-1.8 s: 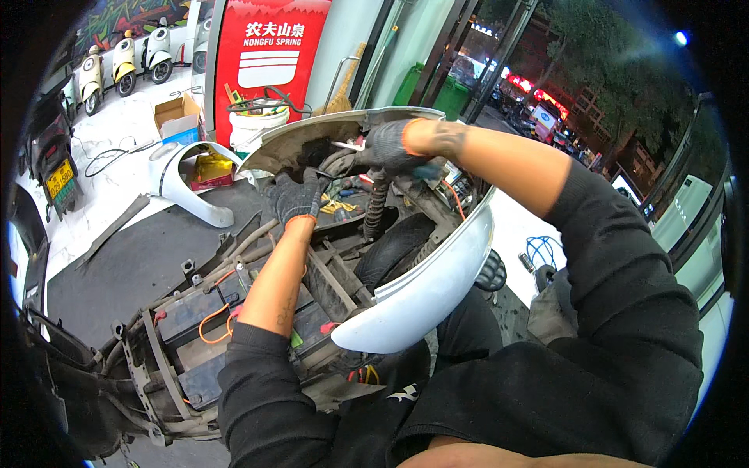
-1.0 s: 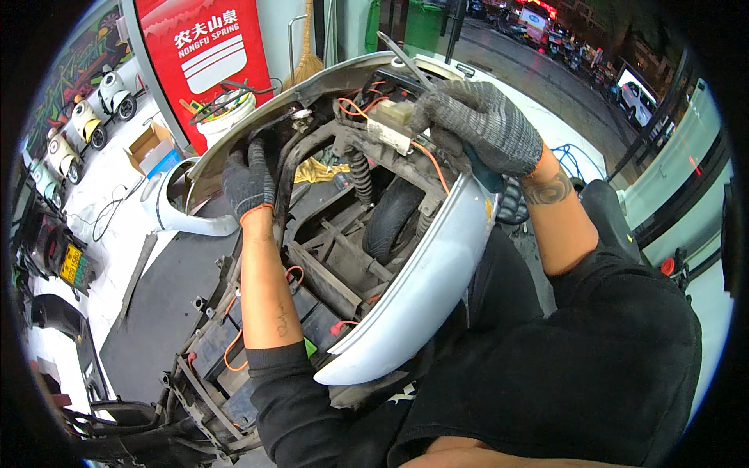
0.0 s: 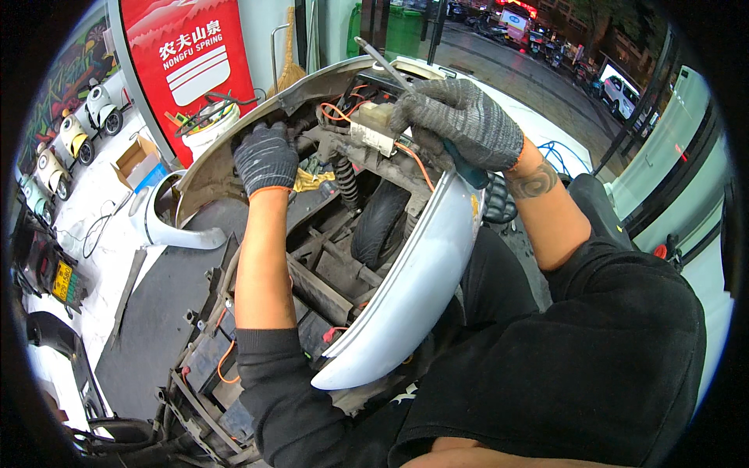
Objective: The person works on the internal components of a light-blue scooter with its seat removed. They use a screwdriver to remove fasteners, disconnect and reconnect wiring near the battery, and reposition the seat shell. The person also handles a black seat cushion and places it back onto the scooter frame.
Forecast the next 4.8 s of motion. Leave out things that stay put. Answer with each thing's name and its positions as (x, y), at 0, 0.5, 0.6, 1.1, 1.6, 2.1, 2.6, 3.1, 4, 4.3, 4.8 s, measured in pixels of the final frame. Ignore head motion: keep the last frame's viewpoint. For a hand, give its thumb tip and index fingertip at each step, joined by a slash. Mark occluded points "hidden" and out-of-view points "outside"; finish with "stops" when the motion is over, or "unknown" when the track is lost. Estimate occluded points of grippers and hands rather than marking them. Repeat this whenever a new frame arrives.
teal-handled screwdriver: (421, 101) (425, 107) (422, 106) (406, 110) (451, 106) (452, 117) (458, 117) (451, 129) (424, 118) stops
light-blue scooter body shell: (412, 292) (411, 290) (409, 286) (408, 286) (411, 273) (411, 272) (413, 270) (413, 271) (401, 285) (390, 296) (406, 280)
left hand: (289, 130)/(278, 129) (303, 135)/(279, 132) (313, 139)/(282, 139) (288, 175)/(274, 141) (240, 192)/(244, 193) (240, 171)/(238, 164) (229, 167)/(230, 160) (216, 171)/(224, 166) (221, 160)/(231, 148) (229, 162)/(235, 150) (221, 149)/(232, 139)
right hand: (407, 110)/(395, 118) (407, 115)/(393, 121) (406, 116)/(389, 116) (406, 132)/(389, 128) (440, 120)/(429, 110) (419, 128)/(414, 114) (425, 128)/(418, 118) (427, 131)/(419, 117) (424, 134)/(417, 118) stops

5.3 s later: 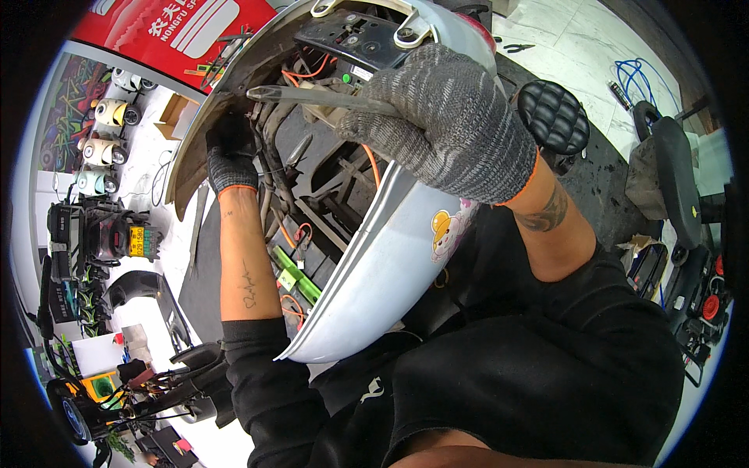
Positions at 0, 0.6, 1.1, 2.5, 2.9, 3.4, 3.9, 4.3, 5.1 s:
teal-handled screwdriver: (365, 105) (366, 107) (520, 77) hidden hidden (398, 350) (298, 401) (265, 402) (278, 386)
light-blue scooter body shell: (386, 264) (387, 264) (367, 303) stops
small metal screw: hidden hidden hidden hidden hidden hidden hidden (199, 380) (212, 364)
left hand: (214, 129)/(224, 112) (219, 134)/(228, 119) (214, 300)/(214, 287) (337, 369)/(344, 365) (363, 351)/(367, 348) (344, 373)/(345, 361) (268, 416)/(286, 388) (194, 389)/(195, 373) (203, 370)/(209, 355)
right hand: (356, 137)/(345, 95) (354, 137)/(343, 97) (548, 44)/(507, 61) (415, 245)/(417, 238) (457, 271)/(460, 263) (407, 373)/(406, 363) (287, 406)/(275, 396) (252, 410)/(247, 388) (266, 410)/(284, 401)

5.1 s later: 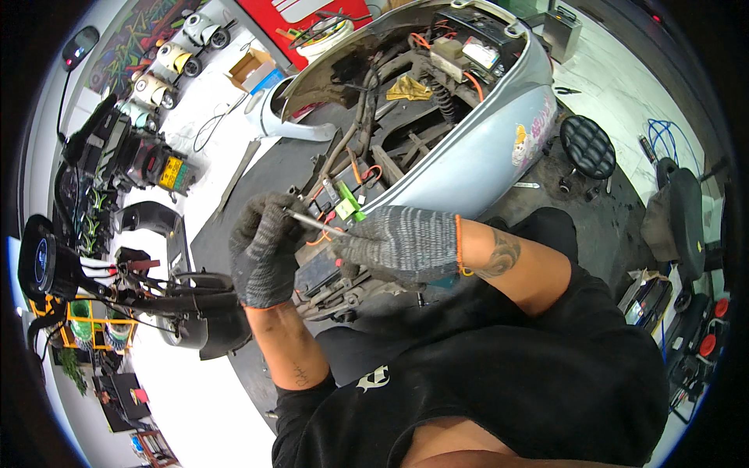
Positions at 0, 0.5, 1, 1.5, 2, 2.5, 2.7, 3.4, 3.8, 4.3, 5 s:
teal-handled screwdriver: (357, 241) (359, 235) (391, 94) (420, 102) hidden hidden hidden hidden hidden hidden (380, 142)
light-blue scooter body shell: (474, 170) (474, 170) (474, 170) (474, 170) (465, 179) (469, 174) (469, 175) (466, 178) (468, 176) (477, 169) (530, 133)
small metal screw: (284, 211) (273, 171) (315, 67) (372, 70) hidden hidden hidden hidden hidden hidden hidden
left hand: (271, 212)/(284, 203) (252, 174)/(271, 149) (302, 63)/(315, 60) (328, 95)/(336, 104) (346, 90)/(331, 94) (346, 86)/(320, 101) (344, 86)/(312, 104) (342, 88)/(318, 107) (341, 88)/(316, 103) (348, 87)/(321, 99) (347, 109)/(345, 109)
right hand: (336, 262)/(346, 275) (328, 234)/(320, 246) (399, 119)/(417, 104) (426, 120)/(440, 115) unknown

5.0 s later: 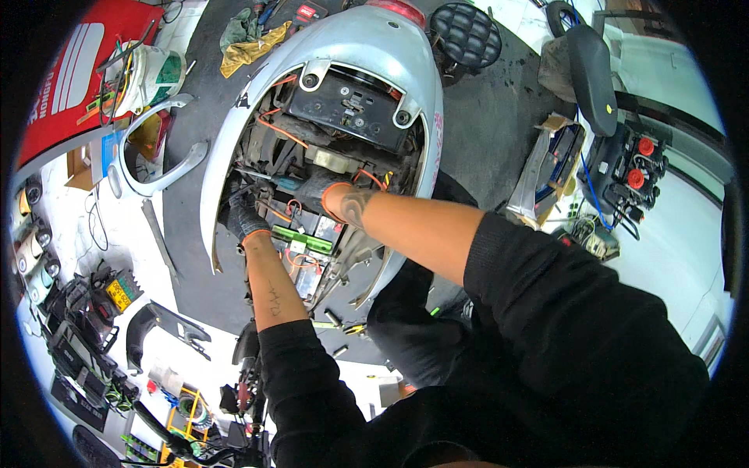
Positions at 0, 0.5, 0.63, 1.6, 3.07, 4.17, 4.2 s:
teal-handled screwdriver: (279, 181) (274, 178) (268, 182) (265, 181) (265, 182) (249, 175) (250, 174)
light-blue scooter body shell: (424, 146) (410, 205) (402, 215) (407, 211) (409, 210) (412, 217) (412, 217)
left hand: (233, 184)/(224, 173) (235, 178)/(227, 171) (226, 179)/(229, 170) (233, 190)/(226, 183) (236, 196)/(221, 183) (222, 202)/(230, 199) (229, 201)/(237, 196)
right hand: (287, 189)/(296, 180) (298, 181)/(302, 177) (287, 184)/(284, 186) (279, 173)/(276, 188) (277, 178)/(284, 183) (269, 179)/(277, 173) (269, 176)/(275, 175)

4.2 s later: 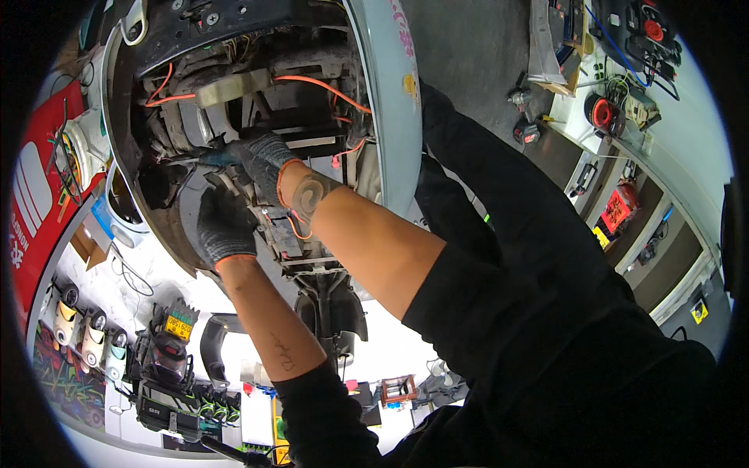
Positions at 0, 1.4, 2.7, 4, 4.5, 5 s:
teal-handled screwdriver: (208, 158) (217, 157) (220, 157) (223, 166) stops
left hand: (201, 197)/(210, 186) (206, 154)/(218, 147) (210, 149)/(217, 133) (225, 163)/(216, 151) (230, 159)/(220, 149) (226, 159)/(228, 144)
right hand: (228, 148)/(239, 142) (240, 139)/(255, 145) (246, 132)/(254, 145) (250, 166)/(258, 159) (255, 158)/(266, 162) (264, 137)/(267, 174)

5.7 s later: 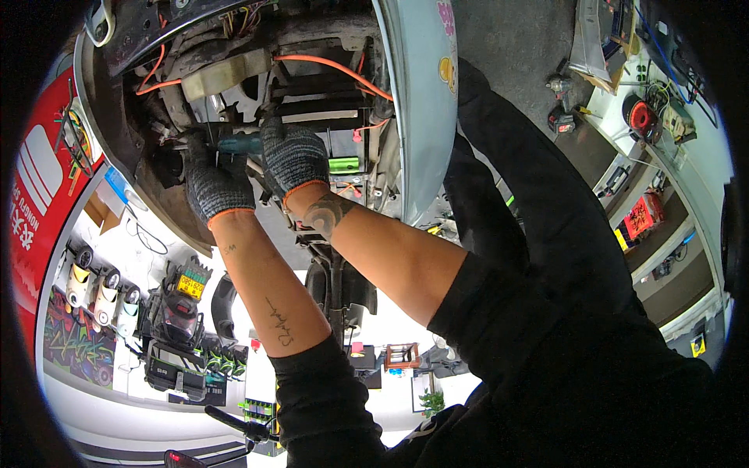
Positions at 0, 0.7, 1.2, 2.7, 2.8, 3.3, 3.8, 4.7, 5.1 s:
teal-handled screwdriver: (225, 144) (220, 140) (218, 138) (221, 138) (222, 138) (221, 137) (214, 139) (219, 138) (221, 129)
left hand: (190, 142)/(203, 131) (189, 145)/(200, 129) (191, 141)/(200, 128) (195, 142)/(199, 132) (195, 144)/(198, 133) (195, 142)/(199, 131) (190, 150)/(198, 130) (219, 145)/(220, 117) (205, 132)/(215, 114)
right hand: (269, 119)/(277, 152) (260, 111)/(267, 135) (245, 118)/(268, 132) (256, 114)/(272, 132) (257, 114)/(274, 131) (252, 120)/(271, 131) (245, 141)/(260, 119) (248, 112)/(262, 118) (229, 130)/(252, 121)

